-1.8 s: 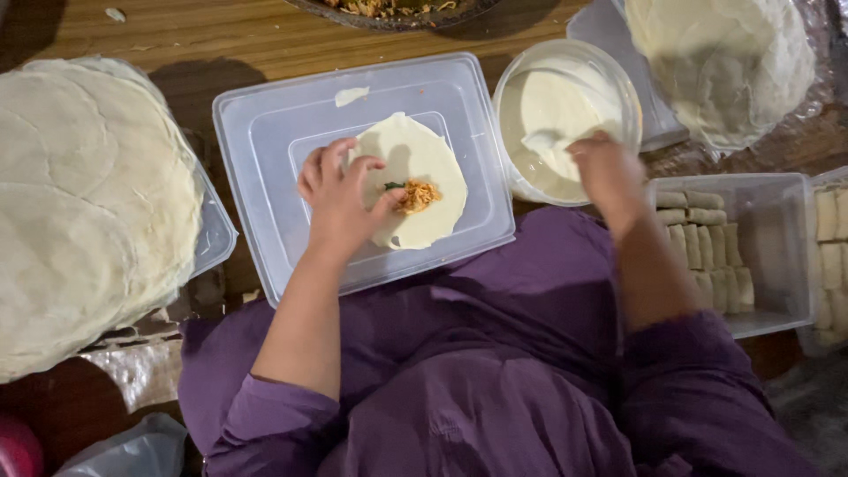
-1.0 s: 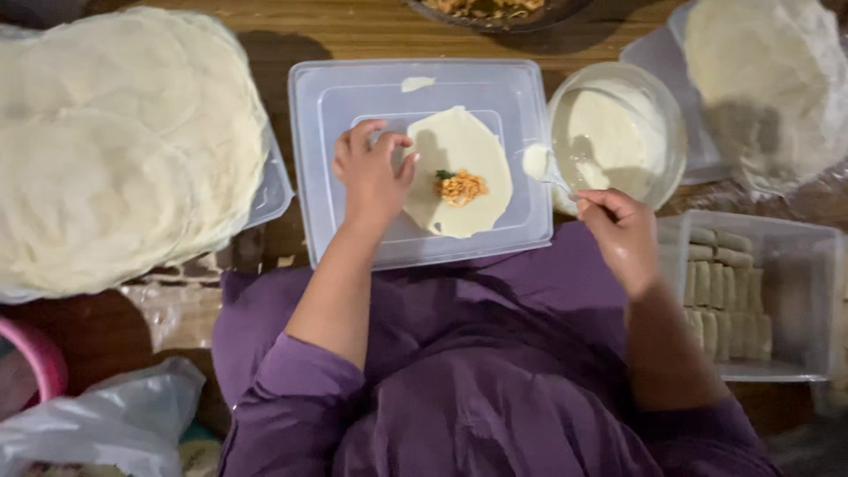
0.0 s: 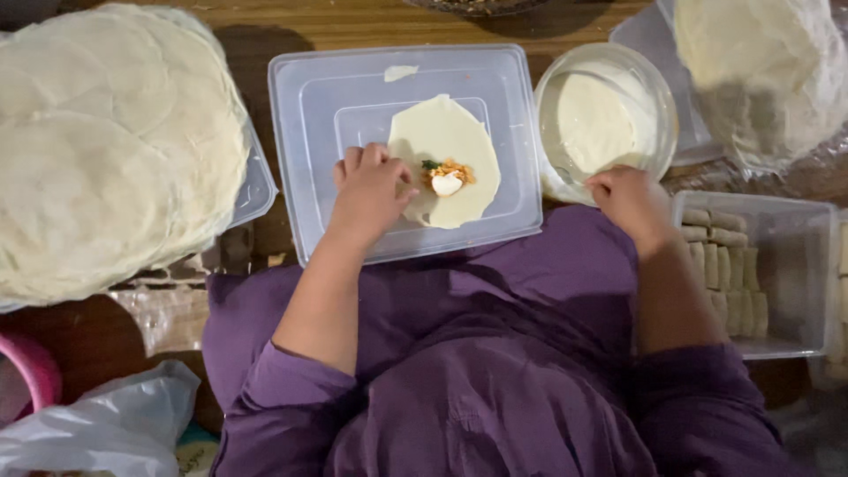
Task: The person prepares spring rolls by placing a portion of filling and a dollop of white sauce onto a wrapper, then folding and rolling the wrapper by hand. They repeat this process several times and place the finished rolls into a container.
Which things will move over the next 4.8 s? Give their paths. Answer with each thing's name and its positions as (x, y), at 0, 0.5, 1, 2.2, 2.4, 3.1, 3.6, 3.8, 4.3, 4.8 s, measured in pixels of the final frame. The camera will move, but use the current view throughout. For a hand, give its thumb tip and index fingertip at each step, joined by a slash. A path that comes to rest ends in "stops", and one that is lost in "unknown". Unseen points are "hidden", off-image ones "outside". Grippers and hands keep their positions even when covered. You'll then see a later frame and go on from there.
metal spoon: (576, 183) (537, 163) (492, 178) (592, 175) stops
spring roll wrapper with filling: (444, 163) (444, 163) (444, 163) (443, 164) (440, 155) (438, 150) (437, 148) (443, 146) (448, 146) (439, 146)
left hand: (413, 196)/(403, 187) (408, 188)/(401, 180) (415, 178)/(427, 179) (438, 218)/(426, 212) (426, 195)/(421, 193) (401, 181)/(392, 175) (394, 193)/(396, 190) (424, 192)/(430, 181) (461, 212)/(456, 171) (427, 179)/(424, 165)
right hand: (600, 181)/(594, 183) (558, 189)/(550, 180) (520, 193)/(510, 186) (509, 212)/(510, 195) (473, 208)/(474, 200) (427, 194)/(425, 170) (434, 197)/(429, 183) (475, 182)/(471, 165) (481, 169)/(481, 167) (469, 180)/(458, 172)

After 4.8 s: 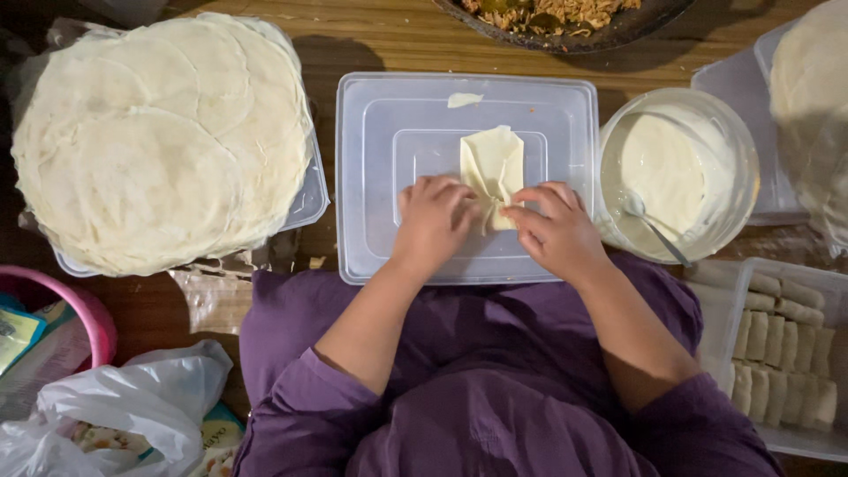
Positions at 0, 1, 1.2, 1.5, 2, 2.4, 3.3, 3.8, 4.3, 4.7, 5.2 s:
spring roll wrapper with filling: (493, 179) (492, 175) (493, 179) (493, 179) (490, 177) (488, 176) (494, 165) (493, 147) (491, 181) (499, 170) (496, 168)
left hand: (477, 214)/(475, 199) (502, 245)/(509, 211) (485, 243)/(483, 198) (479, 235)/(482, 210) (499, 248)/(502, 205) (491, 244)/(499, 205) (474, 199)/(471, 181) (476, 176)/(478, 148) (472, 208)/(469, 189) (470, 175)/(462, 163) (467, 172)/(458, 160)
right hand: (519, 222)/(509, 213) (518, 173)/(526, 167) (515, 179)/(516, 176) (498, 228)/(499, 202) (515, 175)/(509, 173) (501, 175)/(509, 176) (510, 197)/(509, 181) (506, 165)/(498, 147) (510, 210)/(503, 183) (527, 173)/(516, 167) (520, 165)/(517, 163)

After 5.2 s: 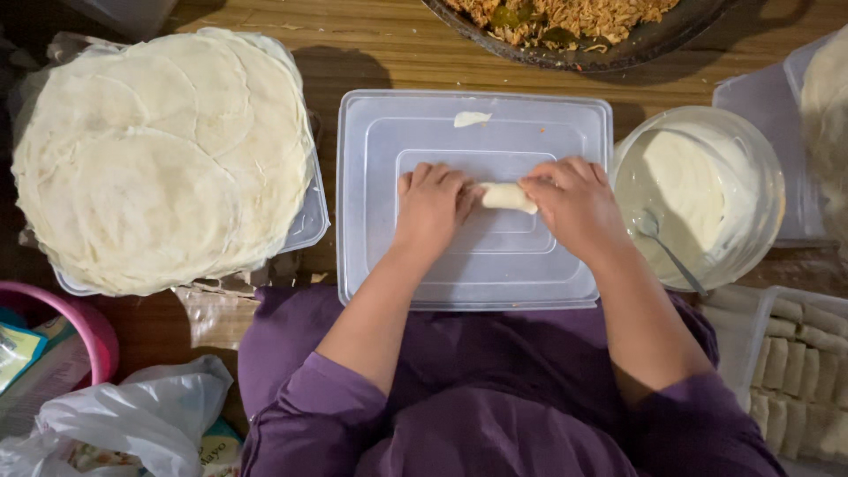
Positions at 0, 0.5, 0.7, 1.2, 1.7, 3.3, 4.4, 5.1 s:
spring roll wrapper with filling: (506, 196) (505, 180) (522, 236) (550, 355) (583, 451) outside hidden hidden
left hand: (475, 199)/(466, 186) (474, 201)/(482, 171) (503, 250)/(523, 220) (469, 350)/(557, 312) (477, 447)/(587, 410) outside/(645, 473) (124, 251)/(66, 259) (79, 258)/(95, 259)
right hand: (531, 194)/(529, 192) (522, 192)/(522, 165) (525, 221)/(533, 195) (568, 412)/(591, 406) outside/(657, 474) outside (731, 326)/(740, 307) (637, 318)/(636, 308)

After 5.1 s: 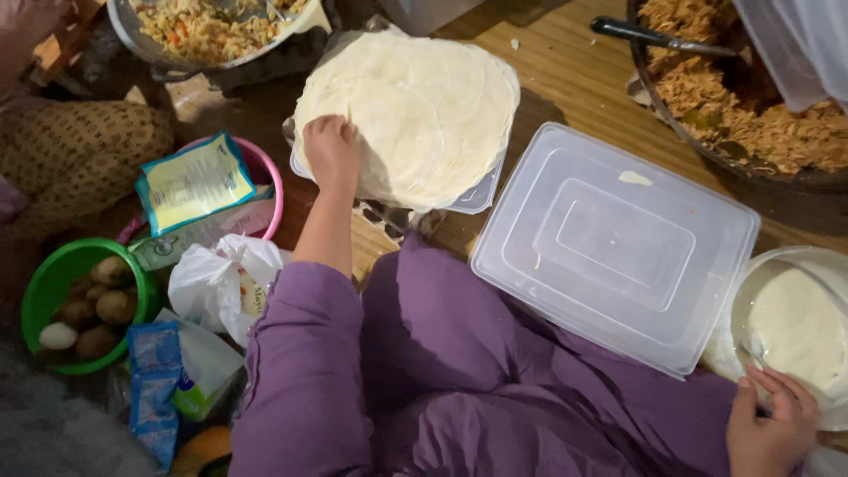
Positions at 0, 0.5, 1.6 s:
thin round spring roll wrapper: (387, 146) (403, 147) (643, 400)
left hand: (345, 126)/(348, 133) (383, 131)/(377, 129) (603, 369)/(603, 366)
right hand: (750, 379)/(753, 368) (750, 385)/(752, 375) (705, 432)/(696, 430)

